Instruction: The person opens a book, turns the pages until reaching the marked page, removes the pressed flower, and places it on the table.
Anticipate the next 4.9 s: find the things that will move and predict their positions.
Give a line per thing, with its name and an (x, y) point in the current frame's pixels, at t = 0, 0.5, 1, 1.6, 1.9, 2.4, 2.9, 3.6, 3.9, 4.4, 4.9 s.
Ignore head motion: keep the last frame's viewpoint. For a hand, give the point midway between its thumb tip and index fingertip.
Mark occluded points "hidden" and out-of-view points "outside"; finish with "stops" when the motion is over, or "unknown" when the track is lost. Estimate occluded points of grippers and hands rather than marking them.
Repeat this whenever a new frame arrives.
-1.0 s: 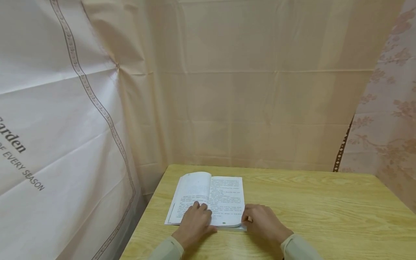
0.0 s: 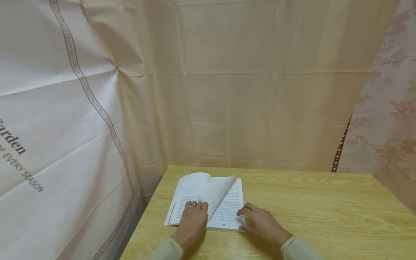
left hand: (206, 212) (207, 219) (206, 218) (214, 225) (210, 217) (205, 214) stops
right hand: (239, 221) (240, 225) (242, 224) (240, 217) (241, 210) (241, 217) (242, 214) (228, 209) (228, 206) (223, 205) (220, 200)

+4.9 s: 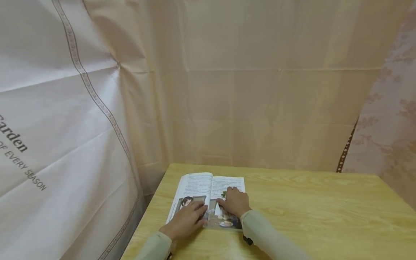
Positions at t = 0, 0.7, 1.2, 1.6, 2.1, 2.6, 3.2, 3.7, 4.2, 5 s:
small green pressed flower: (224, 194) (224, 200) (223, 200) (224, 201) (225, 199) (225, 197) (229, 197) (233, 196) (237, 195) (245, 196)
right hand: (223, 200) (229, 204) (229, 205) (229, 205) (231, 205) (231, 204) (236, 203) (239, 203) (243, 202) (251, 203)

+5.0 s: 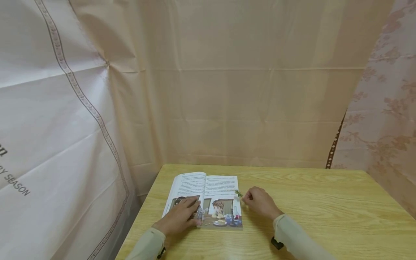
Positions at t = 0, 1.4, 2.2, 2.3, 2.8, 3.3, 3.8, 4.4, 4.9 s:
small green pressed flower: (239, 194) (256, 200) (258, 202) stops
right hand: (245, 201) (263, 208) (265, 209) (265, 209) (264, 210) (247, 222) (241, 227) stops

